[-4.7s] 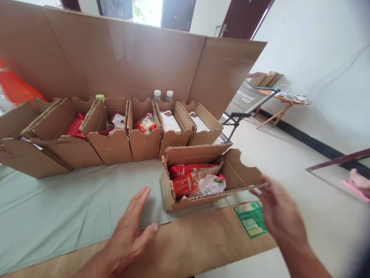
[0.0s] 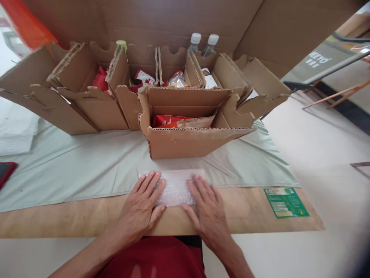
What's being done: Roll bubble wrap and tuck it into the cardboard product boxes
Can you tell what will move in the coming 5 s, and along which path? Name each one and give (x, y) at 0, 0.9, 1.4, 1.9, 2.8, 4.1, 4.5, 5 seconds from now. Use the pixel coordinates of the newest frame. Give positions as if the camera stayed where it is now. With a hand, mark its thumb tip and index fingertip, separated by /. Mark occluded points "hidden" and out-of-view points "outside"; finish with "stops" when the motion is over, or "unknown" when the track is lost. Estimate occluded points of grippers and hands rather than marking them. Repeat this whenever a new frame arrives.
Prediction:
bubble wrap sheet: (175, 187) (184, 204) (175, 204) (177, 202) (177, 197) (133, 188) (133, 182) (133, 178)
left hand: (161, 203)/(165, 182) (139, 190)/(142, 174) (154, 193)/(163, 179) (163, 201)/(166, 178) (146, 192)/(145, 177) (126, 156)/(128, 138) (119, 222)/(126, 206) (119, 204)/(124, 186)
right hand: (186, 203)/(189, 182) (232, 189)/(225, 177) (197, 191)/(192, 173) (220, 232)/(218, 208) (206, 191)/(207, 185) (144, 218)/(134, 202) (142, 207)/(141, 197) (143, 197)/(141, 208)

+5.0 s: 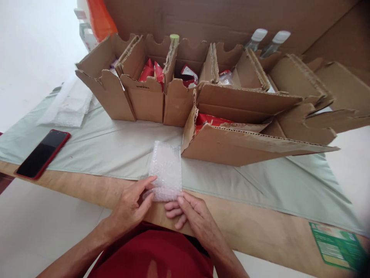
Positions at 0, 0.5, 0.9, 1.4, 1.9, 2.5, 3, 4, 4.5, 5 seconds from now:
cardboard box of red snack packets: (246, 127) (246, 127) (246, 127) (246, 127) (246, 127) (246, 127) (253, 136) (252, 136) (254, 128) (268, 176)
bubble wrap sheet: (166, 172) (161, 174) (160, 173) (159, 165) (156, 185) (184, 217) (191, 187) (204, 140) (217, 131) (217, 131)
left hand: (150, 193)/(158, 178) (154, 183)/(159, 172) (150, 196)/(157, 184) (147, 172)/(150, 165) (164, 195)/(165, 180) (188, 230)/(189, 218) (201, 149)/(214, 146) (201, 155)/(210, 151) (189, 147)/(171, 109) (211, 196)/(203, 167)
right hand: (175, 193)/(168, 203) (173, 207)/(160, 194) (171, 192)/(159, 191) (165, 182)/(158, 174) (169, 195)/(161, 185) (194, 228)/(183, 204) unknown

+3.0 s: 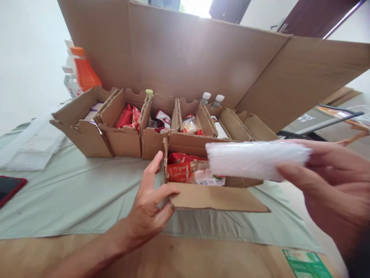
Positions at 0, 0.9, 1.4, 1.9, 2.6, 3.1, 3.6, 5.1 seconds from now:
cardboard box of red snack packets: (211, 174) (209, 175) (209, 169) (228, 210) (188, 208) (254, 250) (291, 265) (295, 161)
bubble wrap sheet: (167, 233) (175, 177) (183, 172) (183, 172) (183, 172) (183, 172) (183, 172) hidden
left hand: (171, 189)/(181, 187) (172, 195)/(179, 191) (160, 188)/(142, 155) (184, 241)/(176, 207) (158, 244)/(148, 205) outside/(207, 260) outside/(231, 246) (238, 274)/(242, 246)

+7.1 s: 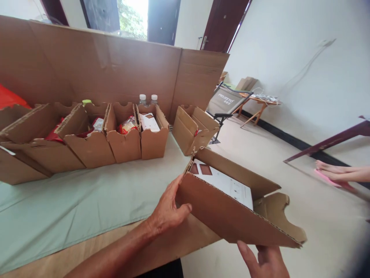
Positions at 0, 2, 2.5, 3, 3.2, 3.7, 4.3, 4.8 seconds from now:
cardboard box with white carton: (234, 201) (141, 152) stops
bubble wrap sheet: hidden outside outside (106, 230) (115, 226) (121, 221) (125, 218) (126, 219)
left hand: (187, 207)/(184, 174) outside outside outside/(142, 250) (92, 248)/(103, 235) (83, 228)/(86, 215) (93, 222)/(102, 207) (91, 223)/(102, 209)

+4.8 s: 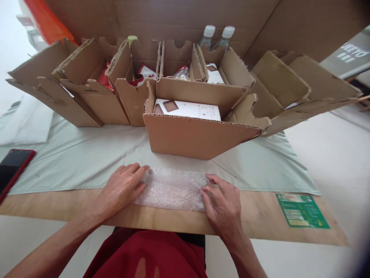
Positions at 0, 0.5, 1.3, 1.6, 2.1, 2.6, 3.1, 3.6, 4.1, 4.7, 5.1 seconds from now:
bubble wrap sheet: (172, 188) (170, 181) (161, 177) (162, 178) (161, 179) (167, 192) (140, 185) (135, 179) (134, 168) (137, 169) (135, 167)
left hand: (140, 179)/(147, 170) (139, 169)/(144, 165) (167, 206)/(172, 186) (166, 204)/(172, 187) (131, 191)/(131, 179) (121, 187)/(120, 193) (118, 144)/(121, 135) (121, 215)/(131, 200) (119, 194)/(121, 176) (124, 191)/(130, 185) (129, 200)/(131, 187)
right hand: (205, 188)/(203, 191) (199, 177)/(202, 165) (182, 193)/(177, 178) (180, 203)/(180, 180) (194, 174)/(194, 168) (195, 189)/(194, 176) (155, 215)/(145, 193) (152, 198)/(143, 201) (144, 190)/(139, 169) (153, 180)/(150, 163) (148, 191)/(134, 186)

